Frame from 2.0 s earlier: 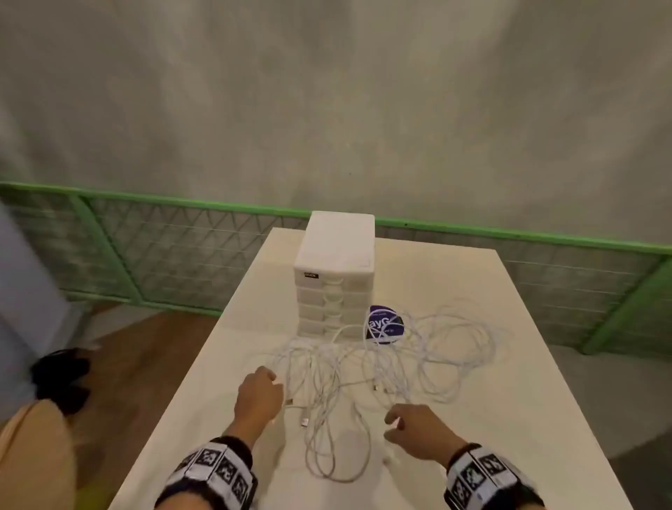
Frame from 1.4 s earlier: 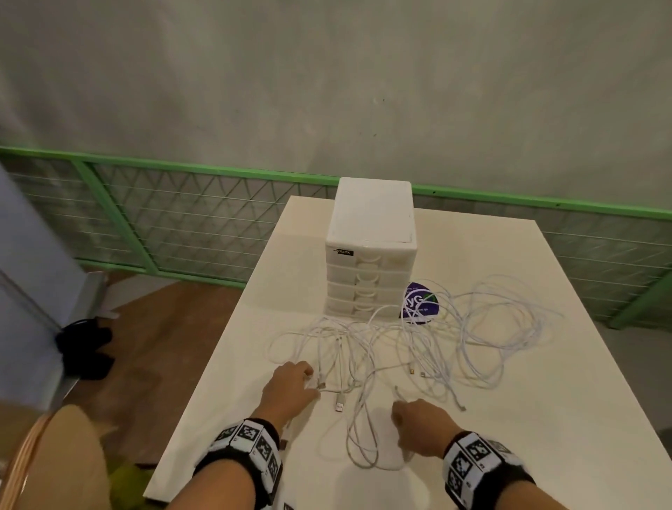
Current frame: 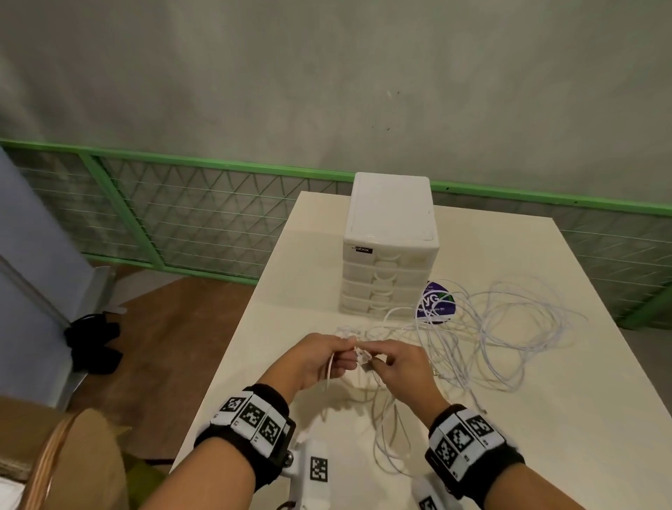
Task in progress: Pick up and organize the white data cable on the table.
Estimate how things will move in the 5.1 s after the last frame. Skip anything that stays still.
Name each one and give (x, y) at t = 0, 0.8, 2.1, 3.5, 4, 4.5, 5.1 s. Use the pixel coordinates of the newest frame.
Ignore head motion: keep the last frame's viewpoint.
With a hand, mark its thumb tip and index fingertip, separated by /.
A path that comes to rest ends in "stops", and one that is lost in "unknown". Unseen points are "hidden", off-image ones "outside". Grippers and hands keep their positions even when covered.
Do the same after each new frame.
bunch of white data cables: (376, 379) (408, 358) (421, 365) (398, 336) (397, 339) (389, 340) (371, 336)
left hand: (354, 342)/(357, 350) (314, 308)/(320, 322) (383, 324)/(391, 328) (327, 216)/(338, 236) (324, 198)/(340, 219) (312, 210)/(329, 227) (324, 211)/(343, 229)
right hand: (370, 359)/(356, 340) (455, 264)/(458, 266) (458, 262)/(438, 260) (405, 338)/(394, 317) (433, 382)/(427, 373) (463, 366)/(461, 363) (338, 332)/(339, 346)

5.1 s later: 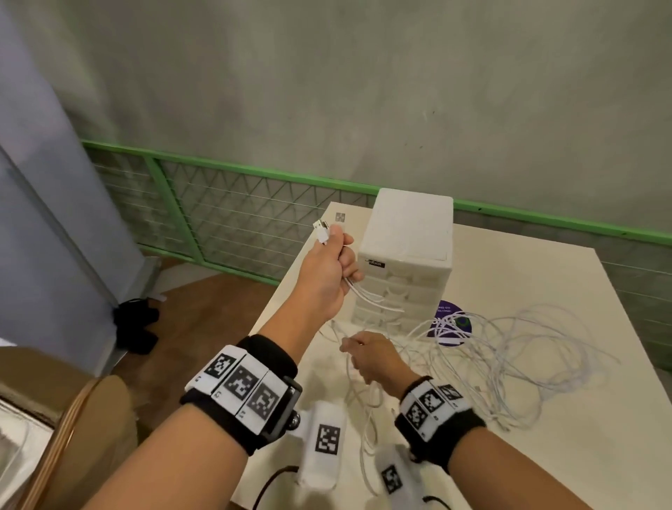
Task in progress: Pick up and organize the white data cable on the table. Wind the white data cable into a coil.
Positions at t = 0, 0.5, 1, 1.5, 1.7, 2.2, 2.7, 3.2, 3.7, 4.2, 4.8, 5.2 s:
bunch of white data cables: (370, 347) (424, 344) (441, 354) (518, 298) (530, 290) (461, 318) (456, 305) (520, 284) (533, 244) (474, 265) (519, 257) (418, 173)
left hand: (335, 224)/(350, 242) (410, 223)/(426, 250) (432, 233)/(468, 251) (352, 131)/(374, 155) (334, 130)/(356, 151) (329, 82)/(351, 104) (275, 78)/(299, 97) (365, 120)/(374, 154) (465, 221)/(450, 226) (362, 228)/(329, 236) (510, 211)/(484, 228) (293, 133)/(288, 155)
right hand: (342, 340)/(341, 354) (433, 266)/(418, 261) (439, 287)/(465, 261) (515, 328)/(498, 301) (547, 286)/(512, 273) (560, 309)/(563, 253) (480, 361)/(479, 373) (548, 279)/(557, 292) (528, 262)/(543, 249) (611, 268)/(635, 276) (524, 244)/(539, 236) outside

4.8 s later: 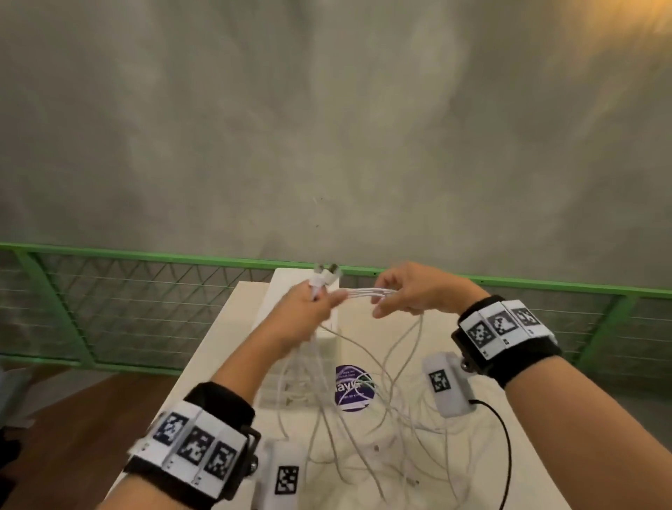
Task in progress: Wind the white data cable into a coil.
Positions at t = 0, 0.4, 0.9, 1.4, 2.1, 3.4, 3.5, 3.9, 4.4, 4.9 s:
bunch of white data cables: (362, 326) (283, 264) (350, 331) (319, 288) (360, 322) (356, 307) (356, 307) (346, 345) (335, 347) (370, 323)
left hand: (349, 290)/(329, 307) (163, 240)/(157, 260) (378, 277)/(362, 291) (279, 244)/(281, 254) (346, 214)/(346, 241) (93, 209)/(126, 222) (90, 205)/(124, 221) (155, 217)/(176, 237) (196, 159)/(215, 187) (138, 174)/(161, 202)
right hand: (368, 314)/(376, 306) (500, 292)/(514, 306) (369, 289)/(373, 295) (482, 281)/(494, 301) (348, 288)/(339, 260) (462, 327)/(447, 303) (464, 335)/(457, 328) (437, 363)/(442, 334) (360, 431)/(363, 435) (462, 383)/(467, 371)

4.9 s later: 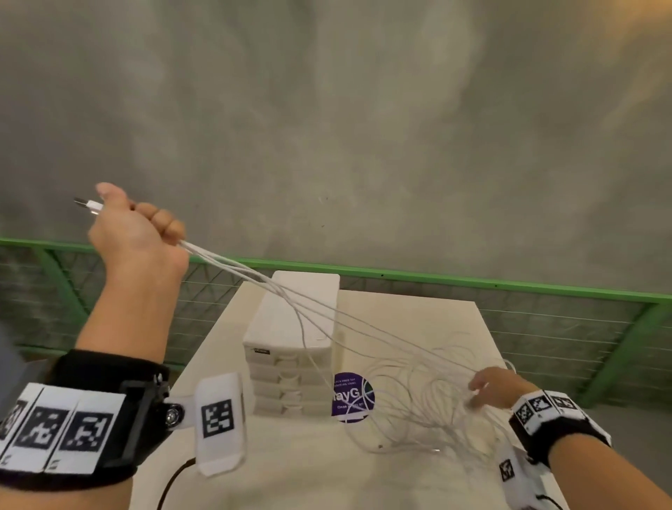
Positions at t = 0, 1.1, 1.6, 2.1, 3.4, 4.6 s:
bunch of white data cables: (362, 336) (312, 373) (330, 320) (289, 343) (348, 319) (305, 301)
left hand: (106, 179)/(127, 209) (231, 195)/(241, 230) (73, 223)/(99, 255) (204, 273)/(253, 286) (313, 329)/(318, 373) (279, 342)/(316, 364)
right hand: (466, 401)/(472, 386) (263, 344)/(253, 318) (470, 341)/(468, 335) (289, 332)/(279, 352) (360, 315)/(375, 320) (331, 272)/(356, 273)

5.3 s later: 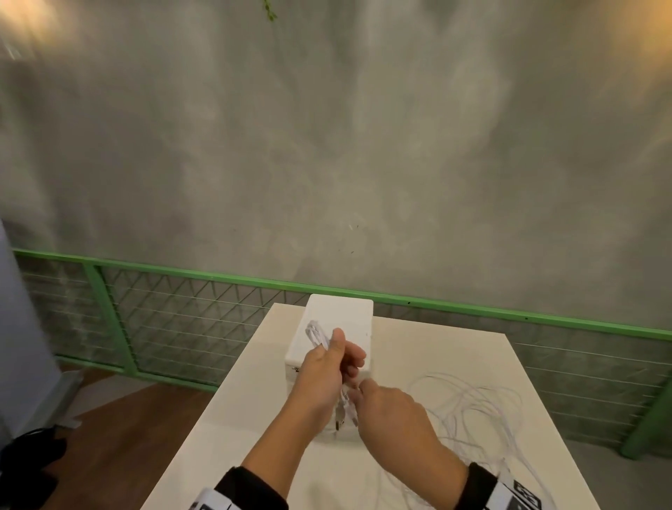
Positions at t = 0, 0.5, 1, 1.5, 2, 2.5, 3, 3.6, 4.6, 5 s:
bunch of white data cables: (341, 384) (346, 385) (353, 383) (360, 389) (339, 403) (355, 425) (370, 416) (385, 390) (367, 385) (367, 398)
left hand: (335, 327)/(363, 358) (365, 335)/(372, 355) (341, 333)/(347, 362) (349, 340)/(378, 344) (268, 327)/(277, 339) (342, 328)/(379, 385) (396, 394)/(397, 422) (397, 380)/(385, 426) (395, 396)/(363, 416) (378, 371)/(362, 413)
right hand: (356, 389)/(360, 402) (353, 389)/(355, 389) (366, 385)/(376, 419) (379, 397)/(396, 427) (400, 435)/(392, 455) (352, 406)/(359, 411) (367, 382)/(371, 360) (397, 329)/(428, 329) (376, 346)/(384, 356) (379, 351)/(381, 373)

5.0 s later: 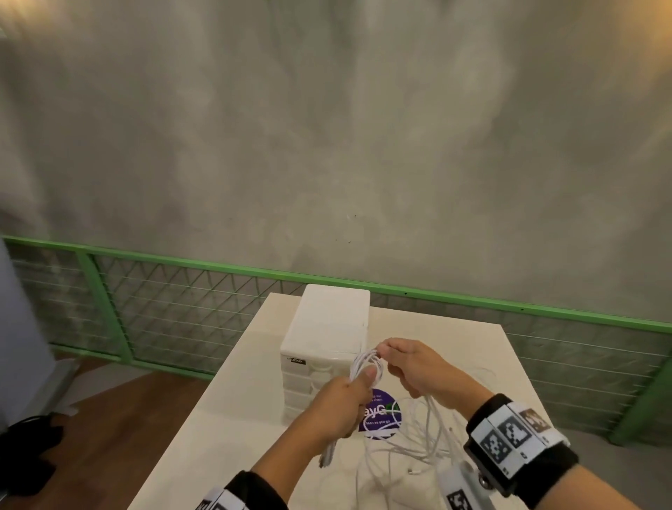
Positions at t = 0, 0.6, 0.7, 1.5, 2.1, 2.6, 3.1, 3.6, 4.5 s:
bunch of white data cables: (362, 389) (365, 406) (369, 399) (329, 391) (368, 403) (354, 397) (377, 409) (361, 392) (307, 370)
left hand: (374, 362)/(358, 404) (375, 354)/(381, 414) (370, 350)/(377, 402) (308, 342)/(316, 364) (356, 340)/(368, 365) (348, 349)/(355, 350) (378, 352)/(389, 391) (359, 355)/(369, 380) (246, 313)/(255, 331)
right hand: (376, 342)/(377, 364) (374, 353)/(359, 379) (375, 353)/(358, 385) (357, 407)/(336, 383) (355, 448)/(348, 424) (359, 428)/(366, 428) (379, 440)/(385, 452) (375, 431)/(372, 433) (442, 460)/(448, 447)

